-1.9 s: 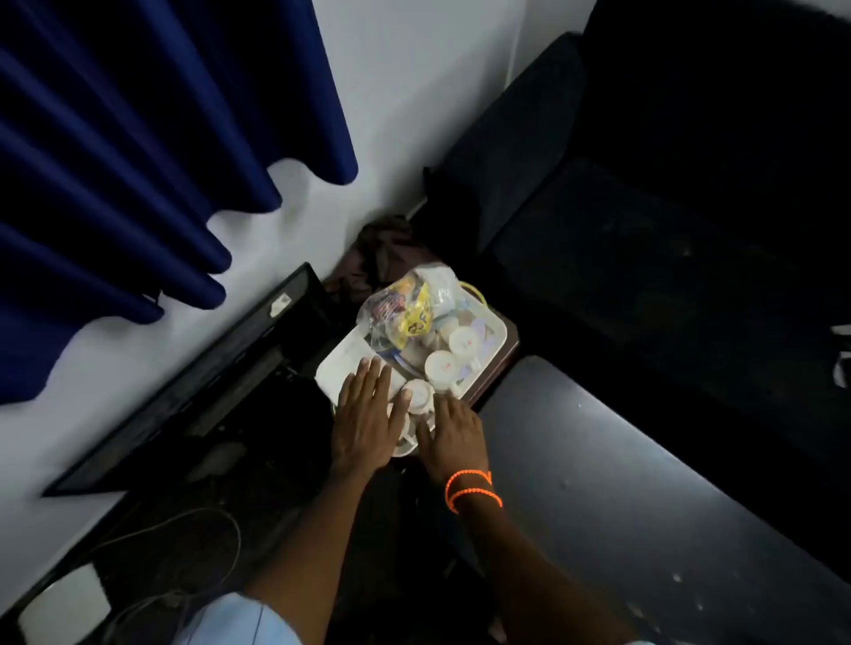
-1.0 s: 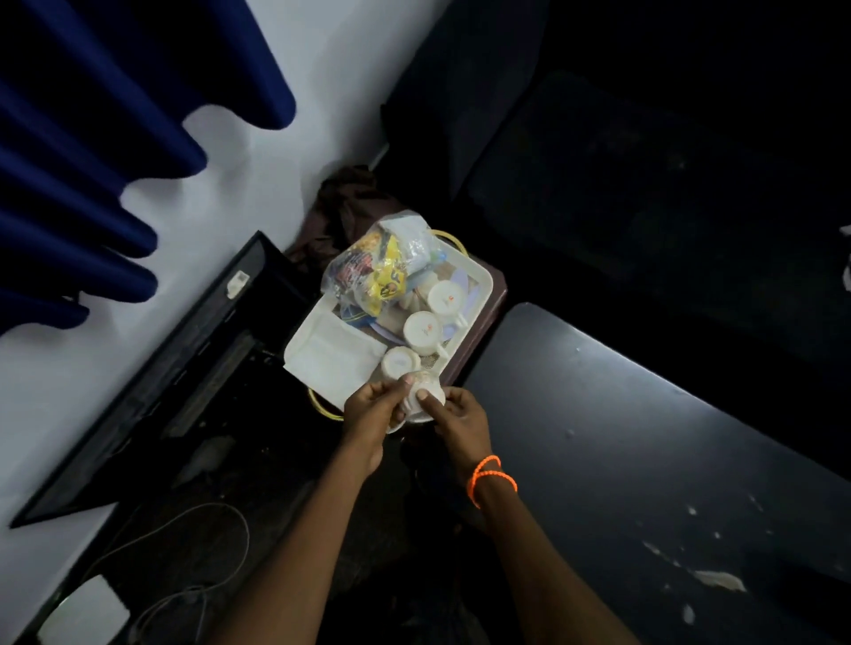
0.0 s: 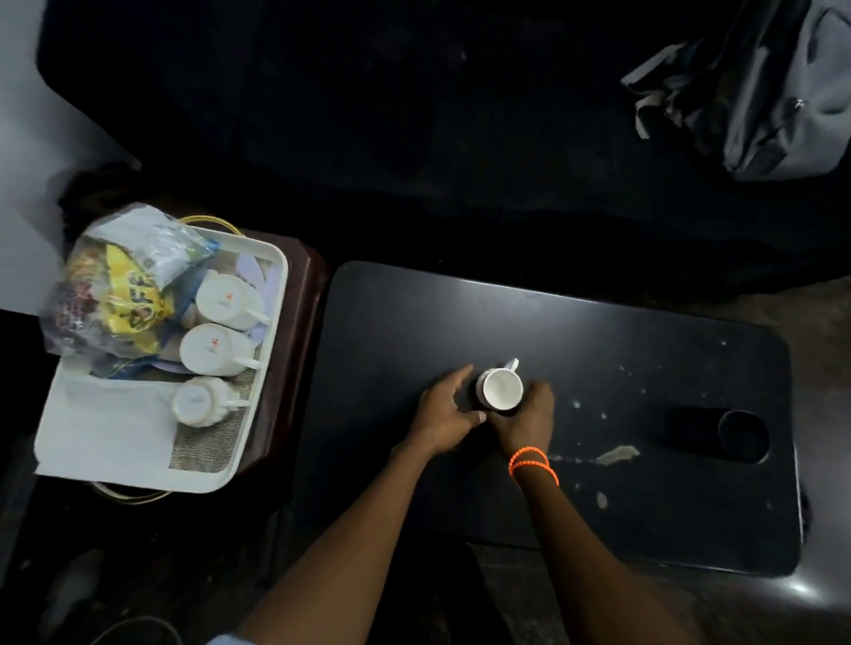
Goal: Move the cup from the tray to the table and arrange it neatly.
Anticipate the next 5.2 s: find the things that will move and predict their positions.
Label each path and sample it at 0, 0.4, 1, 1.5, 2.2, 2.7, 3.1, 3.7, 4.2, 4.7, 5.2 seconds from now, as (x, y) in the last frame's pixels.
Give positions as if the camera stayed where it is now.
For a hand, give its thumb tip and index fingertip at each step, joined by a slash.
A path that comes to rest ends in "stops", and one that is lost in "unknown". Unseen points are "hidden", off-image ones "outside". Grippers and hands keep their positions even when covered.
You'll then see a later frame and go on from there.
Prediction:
small white cup: (202, 402) (202, 402) (199, 413) (347, 408) (457, 384) stops
white mug: (214, 350) (214, 350) (214, 350) (214, 350) (214, 350) (214, 350) (212, 355) (266, 348) (443, 420) (527, 436) (529, 422)
left hand: (482, 420)/(468, 370) (197, 405)/(204, 417) (181, 403)/(196, 405) (361, 445)/(340, 397) (470, 415)/(442, 385) (225, 356)/(176, 360) (213, 325)/(206, 341) (242, 358)/(244, 336) (423, 419)/(430, 396) (510, 443)/(523, 419) (503, 439)/(511, 421)
right hand: (483, 411)/(517, 396) (338, 437)/(346, 443) (194, 396)/(214, 398) (338, 437)/(351, 395) (464, 396)/(449, 365) (272, 371)/(289, 348) (214, 375)/(236, 342) (277, 343)/(286, 335) (420, 434)/(453, 408) (502, 453)/(538, 423) (510, 442)/(556, 419)

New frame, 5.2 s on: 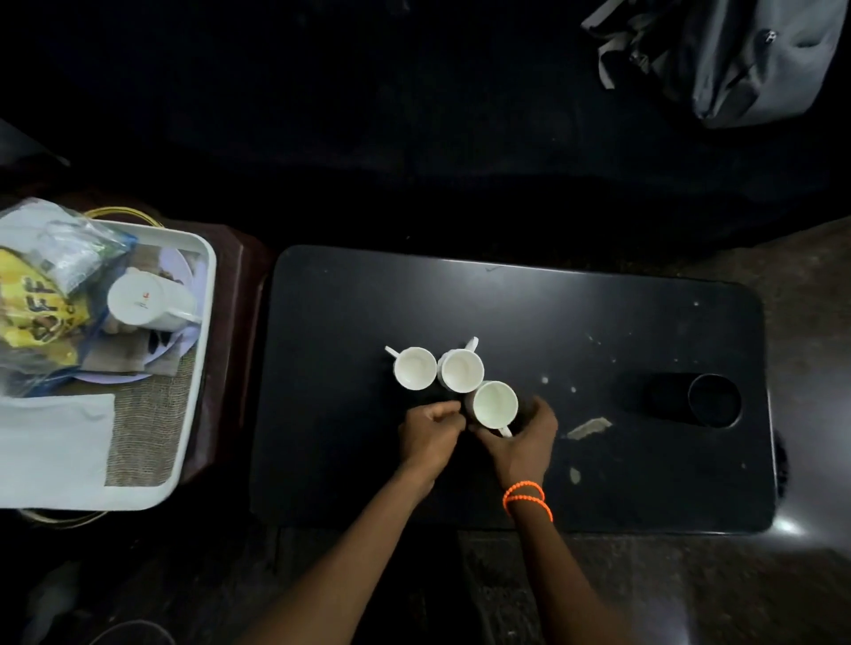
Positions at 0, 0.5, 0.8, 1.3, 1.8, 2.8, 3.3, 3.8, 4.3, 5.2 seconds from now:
white mug: (492, 404) (494, 406) (494, 406) (494, 406) (494, 406) (494, 406) (503, 414) (522, 490) (532, 485) (534, 487)
white mug: (149, 301) (149, 301) (146, 296) (178, 316) (373, 414) (404, 407) (404, 407) (404, 407) (404, 407) (407, 416)
left hand: (464, 424)/(472, 405) (124, 335)/(141, 339) (100, 295)/(138, 306) (160, 320)/(174, 300) (391, 440)/(356, 405) (460, 445)/(452, 446) (504, 442)/(492, 391) (513, 525)/(500, 464) (518, 518)/(506, 462) (373, 447)/(384, 402)
right hand: (473, 427)/(520, 398) (286, 418)/(301, 402) (147, 298)/(165, 269) (192, 291)/(199, 289) (377, 442)/(385, 391) (542, 403)/(537, 408) (531, 397)/(507, 404) (552, 474)/(521, 484) (559, 466)/(531, 474) (436, 427)/(411, 431)

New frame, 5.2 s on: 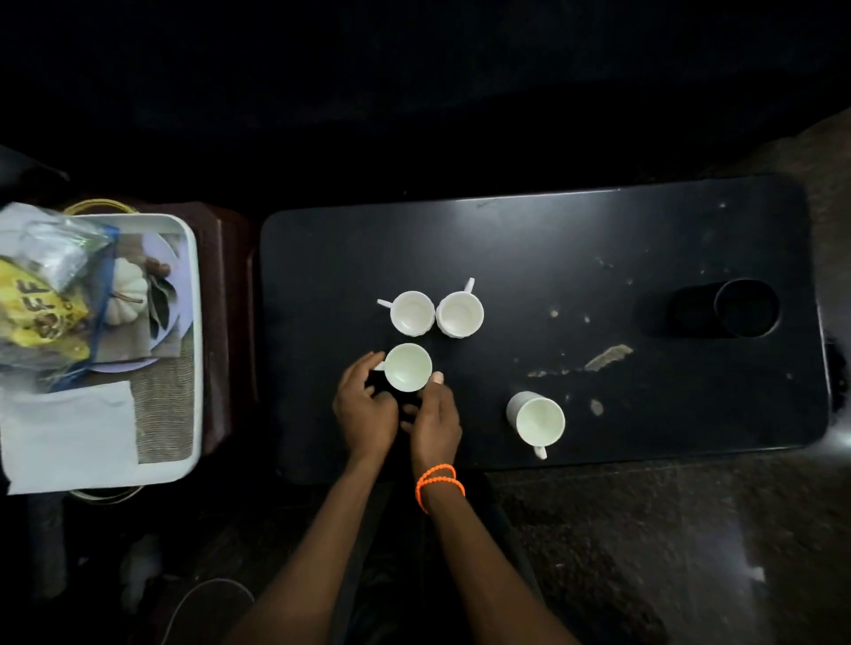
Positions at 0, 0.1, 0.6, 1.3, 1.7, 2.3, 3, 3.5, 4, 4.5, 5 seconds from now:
small white cup: (460, 314) (460, 314) (460, 314) (460, 314) (460, 314) (468, 314) (515, 310) stops
white mug: (407, 367) (408, 375) (417, 402) (424, 436) stops
left hand: (378, 402)/(384, 357) (380, 412)/(387, 377) (385, 388)/(399, 384) (397, 425)/(401, 417) (395, 379)/(383, 368) (459, 335)/(454, 298) (512, 329)/(498, 297) (514, 348)/(492, 288) (386, 326)/(385, 332) (390, 345)/(385, 317) (395, 339)/(393, 306)
right hand: (437, 374)/(414, 381) (442, 375)/(419, 379) (455, 388)/(429, 387) (460, 420)/(433, 422) (508, 368)/(476, 375) (522, 287)/(476, 301) (571, 279)/(520, 303) (588, 292)/(554, 301) (424, 300)/(436, 285) (426, 288)/(413, 321) (425, 284)/(400, 307)

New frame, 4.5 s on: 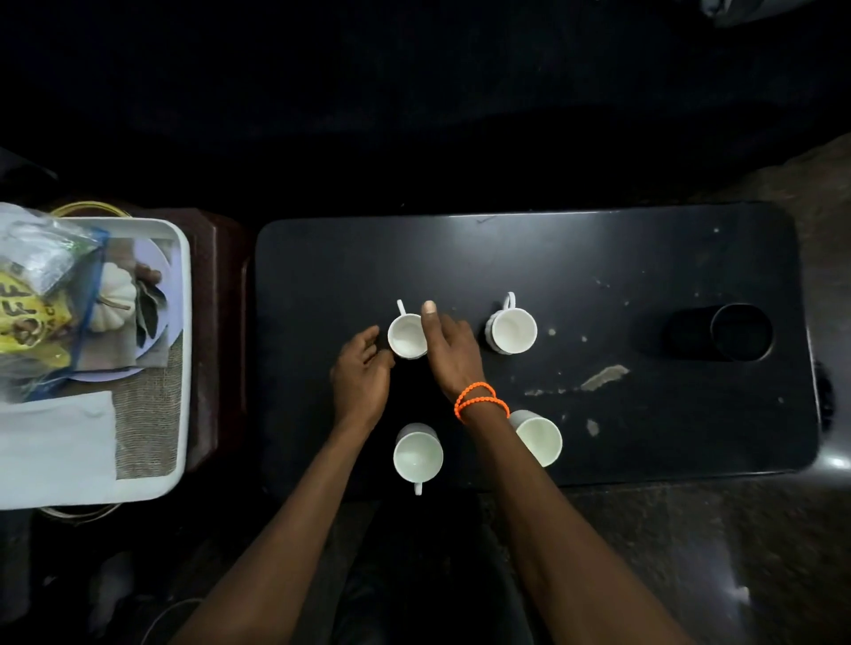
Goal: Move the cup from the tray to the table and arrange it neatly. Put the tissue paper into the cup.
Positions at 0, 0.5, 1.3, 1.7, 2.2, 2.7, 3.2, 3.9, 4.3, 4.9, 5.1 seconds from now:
white tissue paper: (56, 448) (56, 448) (56, 448) (56, 448) (56, 448) (56, 448) (56, 448) (52, 432) (73, 415) (270, 311) (370, 289)
left hand: (388, 360)/(382, 330) (392, 354)/(391, 320) (394, 355)/(391, 328) (442, 359)/(435, 320) (505, 360)/(500, 316) (511, 358)/(482, 321) (346, 356)/(340, 333) (34, 455)/(30, 444) outside (232, 308)/(231, 300) (344, 285)/(340, 281)
right hand: (427, 303)/(412, 336) (426, 300)/(398, 322) (421, 308)/(398, 331) (538, 314)/(510, 331) (547, 302)/(513, 333) (549, 302)/(526, 325) (338, 295)/(357, 286) (44, 440)/(75, 392) (49, 406)/(46, 398) (263, 303)/(261, 299) (389, 288)/(383, 283)

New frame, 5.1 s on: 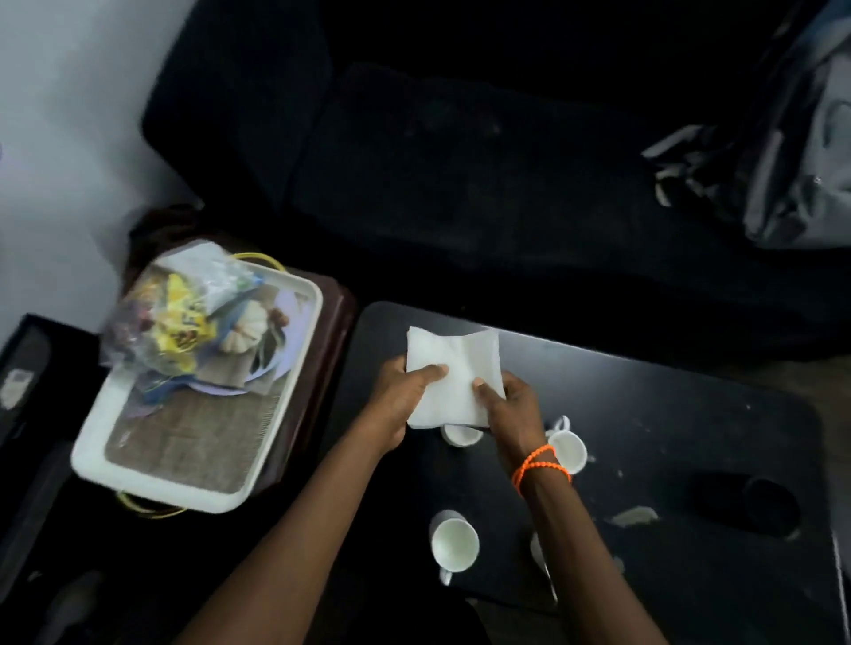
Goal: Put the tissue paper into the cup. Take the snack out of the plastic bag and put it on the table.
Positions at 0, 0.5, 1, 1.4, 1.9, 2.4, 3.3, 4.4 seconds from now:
white tissue paper: (453, 378) (697, 469) (812, 540) (798, 518) (791, 505) (806, 512) (705, 540) (693, 535)
dark tumbler cup: (754, 504) (754, 504) (754, 504) (763, 508) (750, 499) (767, 521) (675, 527) (642, 518)
left hand: (446, 372)/(438, 366) (687, 478)/(682, 468) (801, 541)/(795, 547) (779, 508)/(778, 508) (733, 480)/(744, 505) (757, 474)/(739, 480) (653, 505)/(651, 500) (437, 364)/(456, 376)
right hand: (479, 383)/(472, 377) (713, 508)/(726, 486) (842, 581)/(838, 550) (823, 526)/(813, 506) (800, 505)/(804, 500) outside/(802, 520) (761, 552)/(701, 537) (467, 362)/(478, 360)

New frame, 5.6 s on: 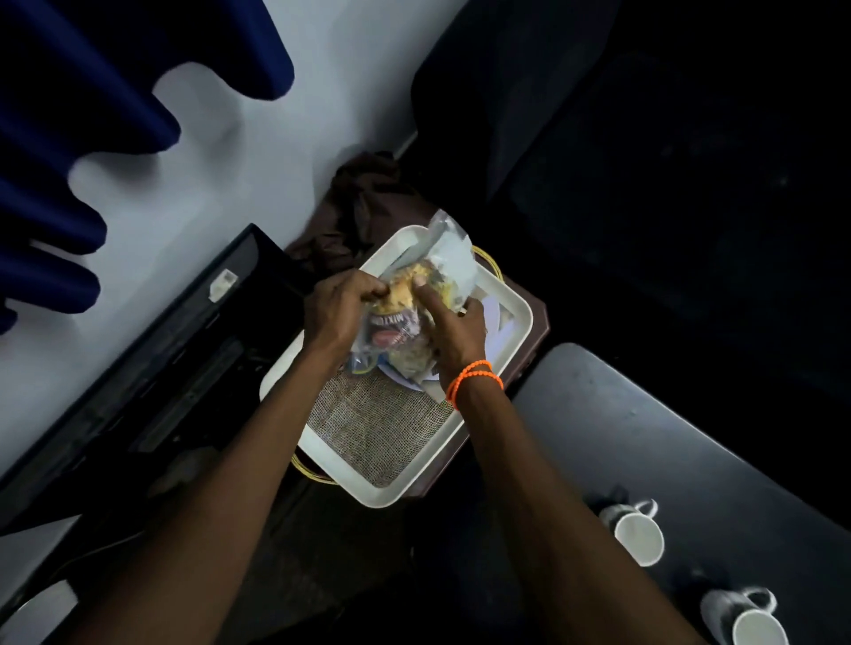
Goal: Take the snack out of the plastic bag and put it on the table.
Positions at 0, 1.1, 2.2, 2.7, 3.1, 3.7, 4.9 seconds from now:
clear plastic zip bag: (415, 299) (548, 465) (550, 532) (583, 541) (571, 523) (543, 506) (574, 540)
small snack packet: hidden hidden hidden (580, 536) (583, 521) (587, 498) (656, 464)
left hand: (371, 285)/(388, 293) (573, 506)/(521, 444) (556, 473)/(531, 482) (559, 451)/(534, 499) (557, 444)/(533, 488) (511, 421)/(503, 422) (543, 459)/(545, 449)
right hand: (416, 283)/(437, 295) (572, 486)/(542, 468) (602, 520)/(599, 514) (671, 541)/(692, 501) (529, 479)/(538, 490) (598, 537)/(596, 488) unknown

